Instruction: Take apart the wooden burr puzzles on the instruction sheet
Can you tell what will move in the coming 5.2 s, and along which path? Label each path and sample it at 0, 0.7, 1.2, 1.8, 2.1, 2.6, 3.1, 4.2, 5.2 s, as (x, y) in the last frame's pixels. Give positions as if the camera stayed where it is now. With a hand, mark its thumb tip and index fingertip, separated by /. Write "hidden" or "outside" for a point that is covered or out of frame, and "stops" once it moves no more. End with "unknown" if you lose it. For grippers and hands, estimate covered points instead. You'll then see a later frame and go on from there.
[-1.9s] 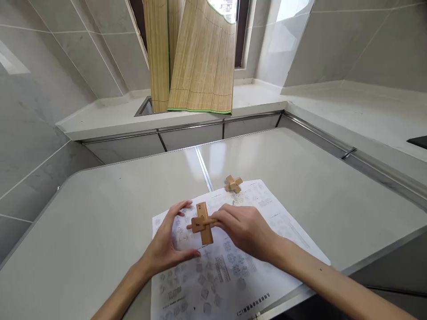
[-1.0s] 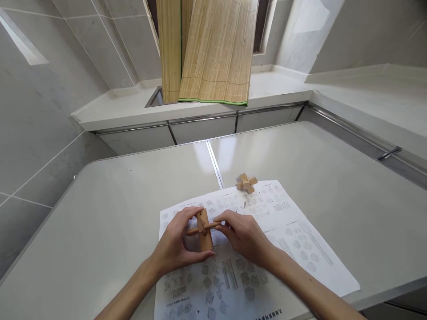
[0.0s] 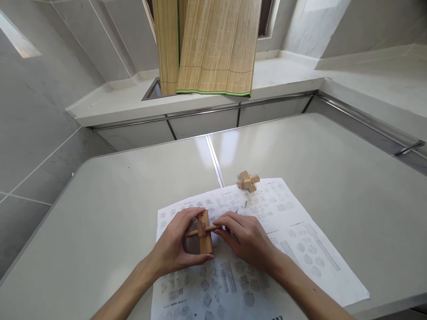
reddish wooden slat with T-shaped slot: (204, 230) (203, 238) (201, 242) (201, 248) (205, 246) (213, 227) (216, 221) (215, 230) (215, 230)
reddish wooden slat with edge notches: (205, 233) (204, 230) (201, 227) (202, 231) (194, 220) (181, 204) (182, 200) (205, 250) (206, 243)
reddish wooden slat with center slot: (202, 227) (200, 224) (198, 217) (200, 217) (191, 211) (182, 208) (181, 207) (195, 254) (199, 247)
left hand: (210, 255)/(206, 211) (210, 250)/(204, 208) (208, 239)/(206, 208) (202, 235)/(207, 214) (199, 226)/(201, 209) (190, 210)/(191, 197) (185, 208)/(195, 208) (188, 249)/(197, 267) (186, 248)/(207, 237)
right hand: (217, 229)/(213, 229) (217, 233)/(213, 235) (216, 238)/(213, 239) (215, 243)/(211, 245) (217, 240)/(213, 239) (224, 222)/(220, 220) (226, 217)/(224, 218) (215, 258)/(212, 244) (218, 244)/(218, 241)

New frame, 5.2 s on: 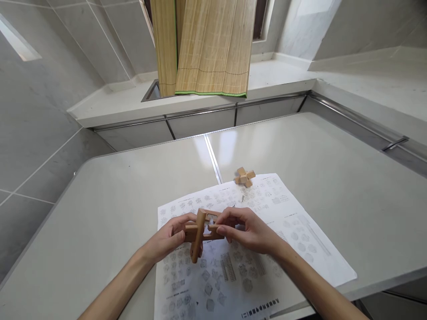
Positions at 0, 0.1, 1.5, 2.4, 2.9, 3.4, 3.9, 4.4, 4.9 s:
reddish wooden slat with T-shaped slot: (211, 217) (211, 217) (211, 217) (211, 217) (209, 231) (188, 211) (181, 218) (179, 202) (179, 202)
reddish wooden slat with edge notches: (204, 232) (204, 232) (211, 210) (214, 209) (213, 219) (185, 202) (177, 208) (176, 194) (176, 194)
reddish wooden slat with center slot: (197, 236) (197, 236) (180, 215) (206, 236) (206, 242) (191, 217) (184, 223) (184, 209) (184, 209)
left hand: (186, 235)/(206, 227) (185, 234)/(206, 227) (182, 208)/(187, 209) (208, 236)/(204, 232) (215, 253)/(215, 216) (198, 214)/(187, 196) (189, 224)/(177, 203) (190, 210)/(178, 192) (190, 207)/(178, 191)
right hand: (216, 232)/(216, 231) (216, 232)/(217, 231) (222, 209)/(222, 214) (226, 208)/(223, 210) (225, 212)/(218, 212) (228, 210)/(222, 208) (221, 212)/(216, 209) (226, 200)/(220, 200) (236, 195)/(234, 197)

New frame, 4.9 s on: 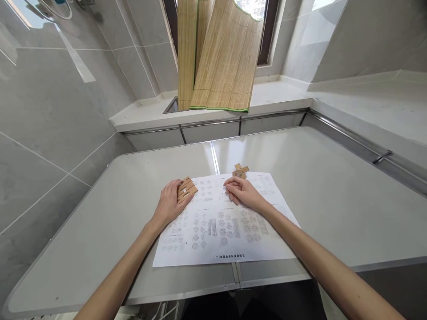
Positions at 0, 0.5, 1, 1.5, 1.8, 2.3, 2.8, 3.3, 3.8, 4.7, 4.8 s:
pale notched wooden block with marked end: (240, 171) (240, 171) (237, 173) (230, 176) (222, 183) (215, 195) (219, 199) (216, 195) (214, 193) (214, 194) (216, 196)
pale notched wooden block: (241, 171) (240, 171) (237, 173) (230, 176) (222, 183) (219, 193) (221, 196) (223, 196) (223, 196) (222, 182) (221, 183)
pale notched wooden block: (240, 172) (240, 172) (237, 174) (230, 177) (222, 184) (217, 196) (220, 198) (221, 200) (222, 202) (223, 194) (223, 194)
left hand: (191, 195)/(184, 183) (189, 193)/(184, 183) (186, 192)/(183, 184) (199, 197)/(202, 191) (215, 188)/(216, 181) (219, 201)/(217, 185) (223, 210)/(220, 188) (222, 205)/(218, 185) stops
right hand: (226, 186)/(226, 189) (245, 172)/(244, 168) (238, 175)/(235, 171) (235, 175)/(234, 181) (228, 183)/(230, 183) (217, 198)/(218, 206) (221, 204)/(221, 203) (220, 202)/(220, 195) (217, 204)/(216, 194) (223, 187)/(224, 189) (222, 187)/(223, 189)

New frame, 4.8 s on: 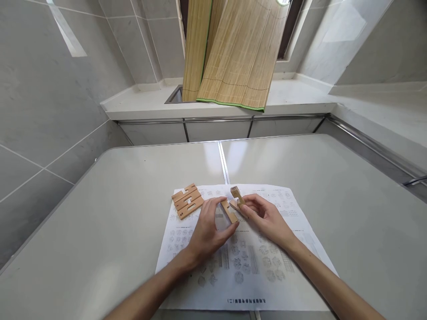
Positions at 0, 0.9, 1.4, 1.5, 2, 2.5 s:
pale notched wooden block with marked end: (229, 212) (228, 216) (224, 220) (224, 220) (224, 220) (220, 231)
pale notched wooden block: (237, 196) (239, 200) (231, 216) (231, 215) (228, 216) hidden
pale notched wooden block: (238, 210) (223, 222) (221, 225) (222, 226) (221, 225) hidden
left hand: (236, 222)/(229, 200) (235, 224)/(230, 201) (232, 228)/(233, 202) (233, 227)/(233, 203) (233, 227)/(234, 204) (221, 229)/(235, 214)
right hand: (241, 204)/(239, 204) (243, 203)/(245, 204) (235, 220)/(236, 217) (237, 219)/(237, 216) (233, 224)/(233, 220) (238, 214)/(235, 216)

